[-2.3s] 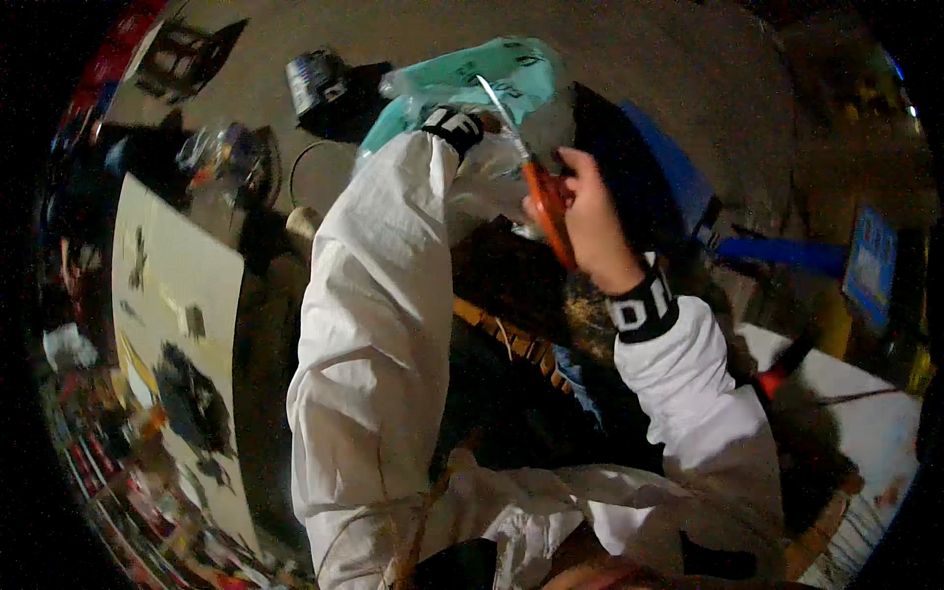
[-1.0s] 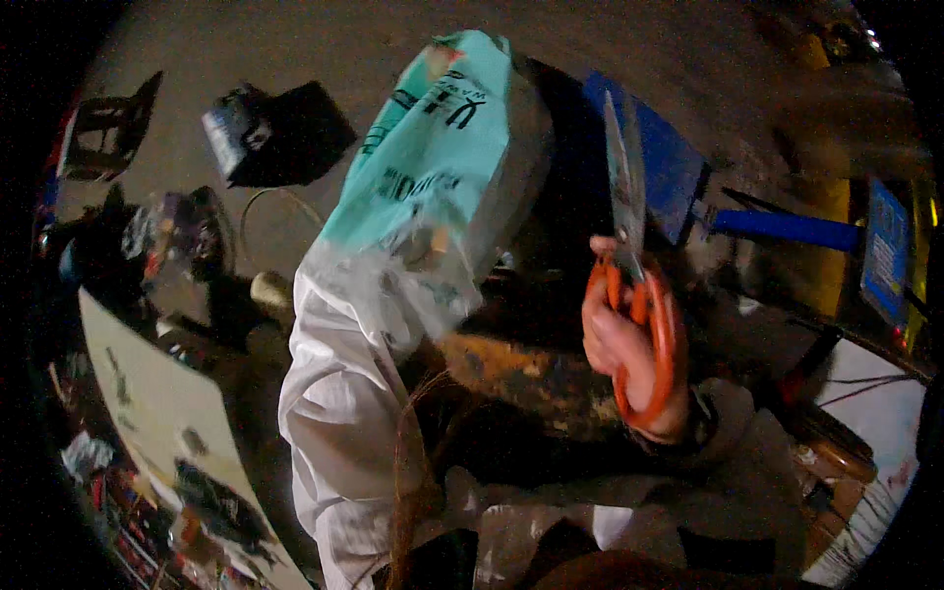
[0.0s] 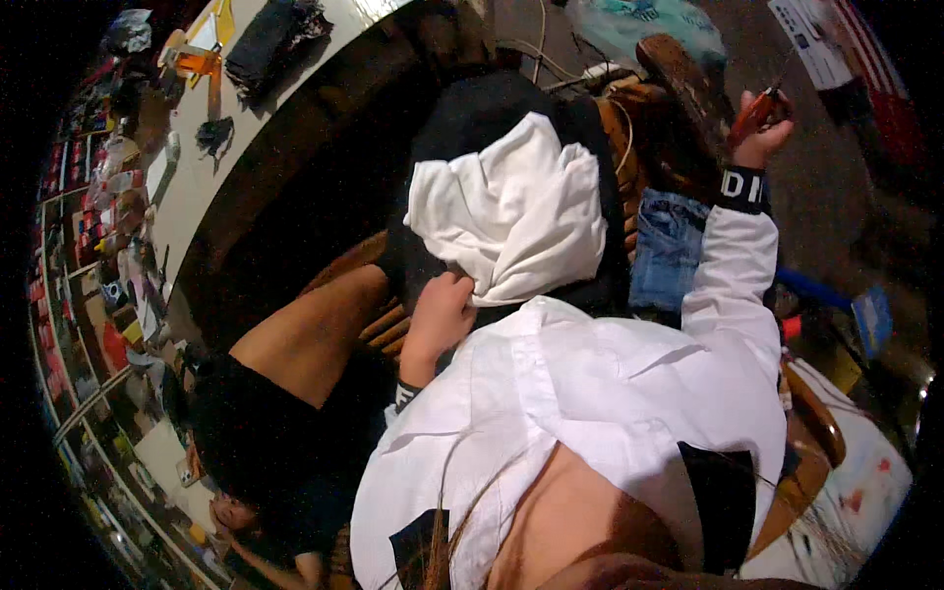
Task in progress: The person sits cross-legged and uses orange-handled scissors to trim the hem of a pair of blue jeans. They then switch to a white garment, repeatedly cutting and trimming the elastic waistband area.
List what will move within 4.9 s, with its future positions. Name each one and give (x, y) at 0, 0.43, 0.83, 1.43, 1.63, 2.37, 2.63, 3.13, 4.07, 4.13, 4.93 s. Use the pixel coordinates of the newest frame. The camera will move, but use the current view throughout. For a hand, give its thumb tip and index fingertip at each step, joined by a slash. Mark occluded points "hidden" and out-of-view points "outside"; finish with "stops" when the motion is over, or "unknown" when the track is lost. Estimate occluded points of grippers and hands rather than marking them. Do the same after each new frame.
orange-handled scissors: (763, 103) (609, 202) (587, 191) (594, 194) (596, 191) (695, 203) (653, 216) (625, 208) (860, 288) (863, 286) (862, 274)
white elastic-waist pants: (509, 209) (510, 217) (503, 220) (503, 220) (503, 220) (553, 218) (552, 218) (556, 214) (596, 203) (593, 201) (536, 198)
left hand: (471, 305)/(469, 289) (475, 263)/(466, 254) (279, 422)/(274, 446) (179, 445)/(184, 445) (178, 446)/(189, 455) (522, 246)/(531, 212) (530, 236)/(533, 225) (547, 243)/(541, 229) (394, 221)/(380, 214) (417, 217)/(393, 201) (508, 282)/(506, 265)
right hand: (739, 99)/(766, 98) (593, 214)/(619, 185) (563, 219)/(598, 186) (569, 225)/(605, 190) (575, 222)/(612, 187) (661, 199)/(675, 173) (617, 222)/(636, 196) (606, 212)/(628, 185) (853, 269)/(857, 252) (849, 272)/(855, 255) (819, 248)/(848, 244)

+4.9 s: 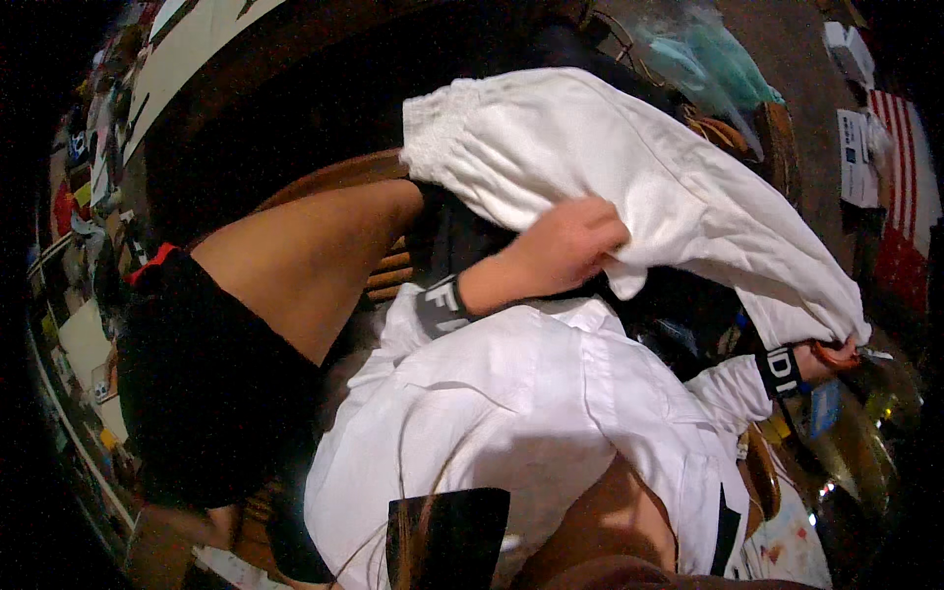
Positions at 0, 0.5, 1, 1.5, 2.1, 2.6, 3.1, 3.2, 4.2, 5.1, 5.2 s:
orange-handled scissors: (853, 354) (847, 330) (839, 336) (845, 344) (889, 302) (917, 266) (912, 206) (904, 178) (750, 140) (635, 244) (634, 247)
white elastic-waist pants: (627, 180) (651, 198) (663, 190) (633, 210) (650, 247) (674, 188) (692, 172) (682, 162) (612, 140) (596, 148) (597, 151)
left hand: (600, 256)/(613, 238) (539, 139)/(516, 95) (552, 258)/(557, 225) (487, 342)/(505, 310) (462, 354)/(479, 355) (542, 265)/(571, 256) (502, 139)/(497, 129) (497, 138)/(494, 130) (599, 289)/(605, 283) (605, 279)/(616, 275) (599, 275)/(612, 270)
right hand: (828, 322)/(849, 327) (818, 309)/(842, 310) (810, 320)/(834, 316) (814, 324)/(840, 321) (893, 235)/(904, 237) (913, 227)/(921, 228) (892, 184)/(901, 175) (875, 154)/(890, 143) (739, 128)/(745, 126) (614, 269)/(638, 239) (614, 275)/(636, 242)

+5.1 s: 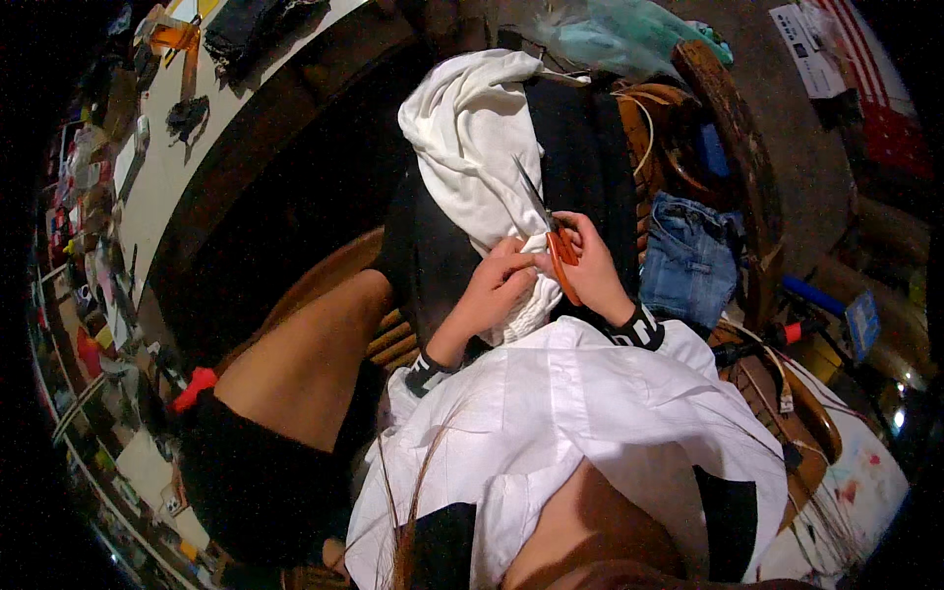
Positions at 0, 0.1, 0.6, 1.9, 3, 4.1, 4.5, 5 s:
orange-handled scissors: (550, 226) (550, 228) (698, 187) (656, 245) (666, 179) (631, 194) (639, 195) (638, 189)
white elastic-waist pants: (479, 155) (481, 157) (514, 188) (493, 160) (505, 172) (505, 178) stops
left hand: (532, 273)/(543, 264) (522, 273)/(535, 261) (414, 269)/(407, 258) (592, 192)/(597, 162) (587, 216)/(601, 196) (542, 204)/(553, 203) (557, 246)/(558, 221) (562, 250)/(561, 226)
right hand: (537, 260)/(555, 217) (539, 265)/(553, 222) (674, 198)/(686, 181) (696, 247)/(645, 253) (620, 200)/(642, 192) (601, 229)/(614, 207) (608, 226)/(616, 216) (611, 217)/(613, 210)

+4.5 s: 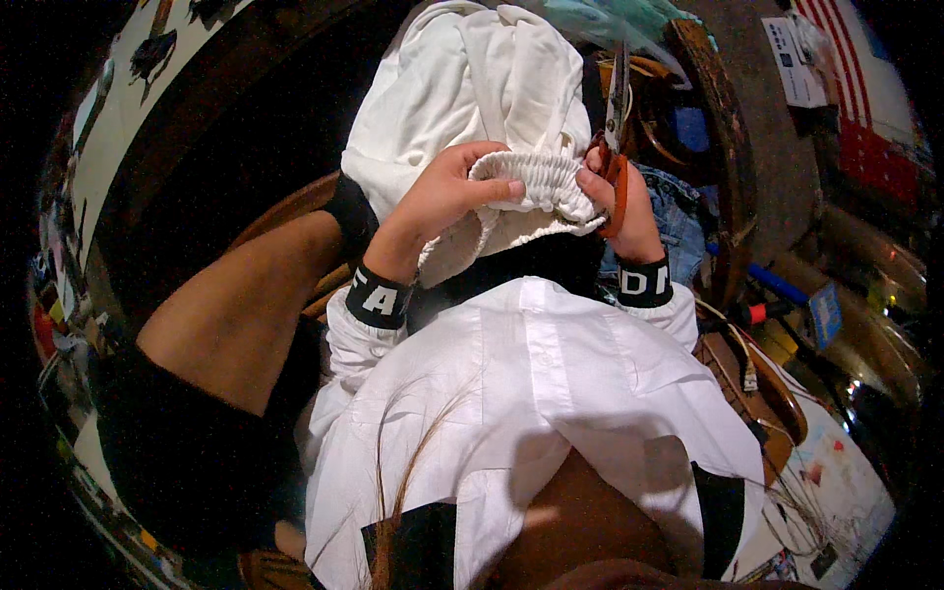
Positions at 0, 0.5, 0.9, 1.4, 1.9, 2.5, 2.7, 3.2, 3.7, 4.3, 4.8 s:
orange-handled scissors: (615, 147) (614, 142) (612, 143) (624, 143) (657, 138) (694, 156) (666, 185) (563, 236) (564, 236) (561, 233) (557, 225)
left hand: (523, 189)/(525, 166) (528, 194)/(528, 173) (524, 178)/(525, 175) (502, 179)/(507, 157) (451, 164)/(461, 169) (465, 165)/(475, 172) (466, 158)/(477, 165) (479, 149)/(490, 157) (487, 154)/(494, 157) (502, 168)/(503, 160) (503, 167)/(509, 163)
right hand: (580, 175)/(587, 168) (582, 168)/(585, 162) (582, 167)/(584, 163) (597, 158)/(598, 158) (629, 149)/(625, 146) (678, 158)/(662, 161) (671, 207)/(621, 211) (583, 252)/(547, 278) (578, 248)/(554, 287) (578, 243)/(540, 270) (595, 222)/(542, 269)

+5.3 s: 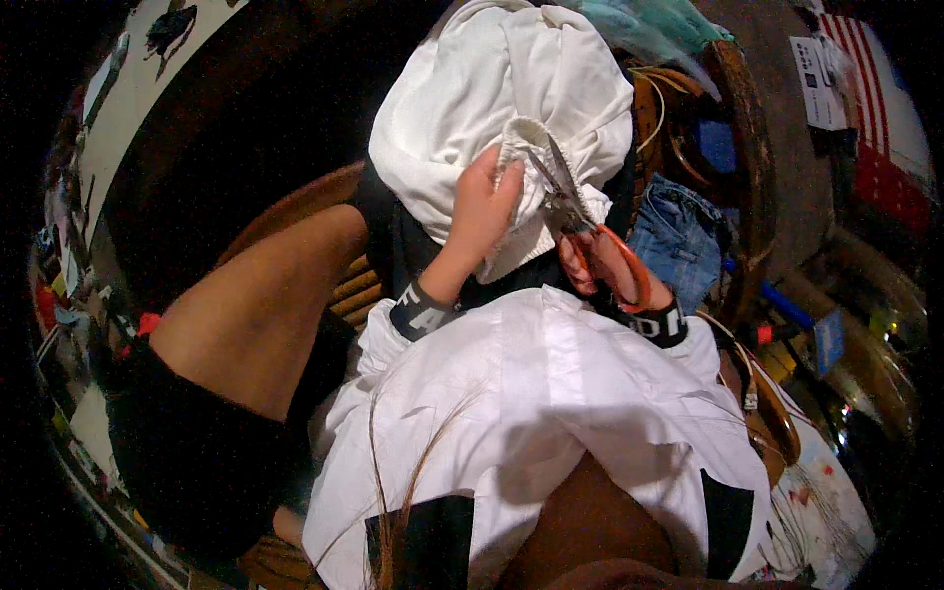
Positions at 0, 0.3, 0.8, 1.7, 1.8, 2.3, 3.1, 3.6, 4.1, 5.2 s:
orange-handled scissors: (578, 221) (590, 238) (586, 228) (567, 221) (562, 222) (558, 225) (550, 231) (551, 231) (542, 226) (548, 231)
left hand: (521, 163)/(523, 158) (518, 159)/(523, 159) (523, 157)/(525, 154) (517, 152)/(525, 144) (519, 153)/(528, 144) (525, 150)/(532, 148) (522, 169)/(524, 166) (529, 188)/(527, 188) (518, 162)/(517, 157) (523, 157)/(523, 142)
right hand: (588, 237)/(567, 256) (600, 253)/(577, 275) (608, 225)/(575, 276) (621, 202)/(562, 261) (620, 209)/(555, 264) (615, 217)/(545, 265) (573, 223)/(533, 267) (568, 226)/(531, 265) (556, 226)/(532, 270) (554, 240)/(525, 264)

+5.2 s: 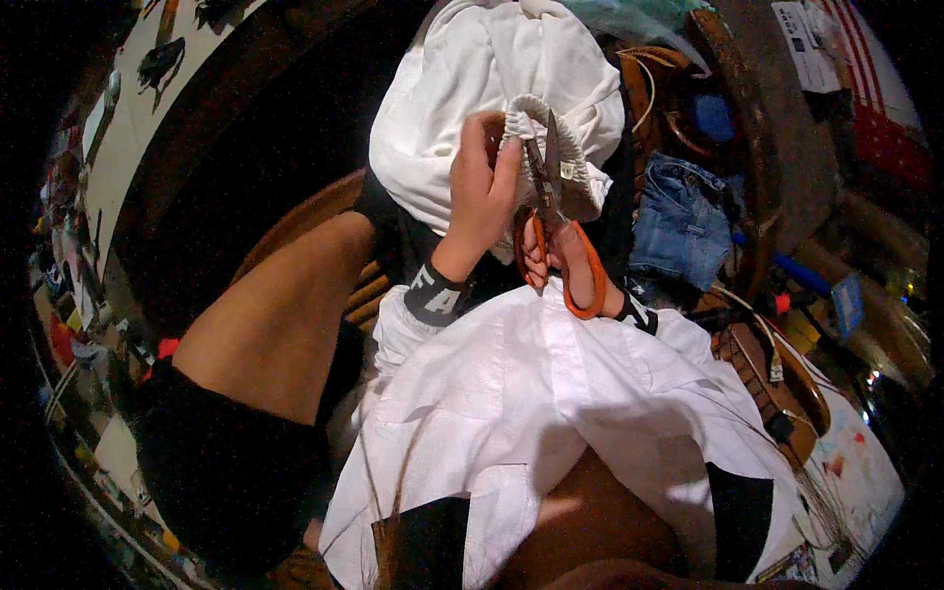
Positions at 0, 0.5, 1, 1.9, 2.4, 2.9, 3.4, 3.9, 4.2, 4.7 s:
orange-handled scissors: (550, 215) (561, 216) (571, 206) (605, 159) (610, 147) (609, 145) (590, 150) (591, 150) (596, 183) (601, 217)
left hand: (516, 142)/(515, 127) (545, 148)/(539, 142) (552, 183)/(540, 183) (532, 171)/(530, 154) (534, 170)/(540, 158) (547, 173)/(541, 163) (527, 175)/(519, 166) (519, 176)/(508, 165) (515, 170)/(515, 153) (510, 155)/(513, 143)
right hand: (557, 223)/(531, 251) (563, 217)/(538, 242) (592, 198)/(547, 236) (551, 173)/(571, 165) (563, 167)/(569, 168) (558, 172)/(565, 173) (547, 178)/(556, 175) (549, 178)/(557, 175) (580, 210)/(572, 211) (614, 227)/(592, 256)

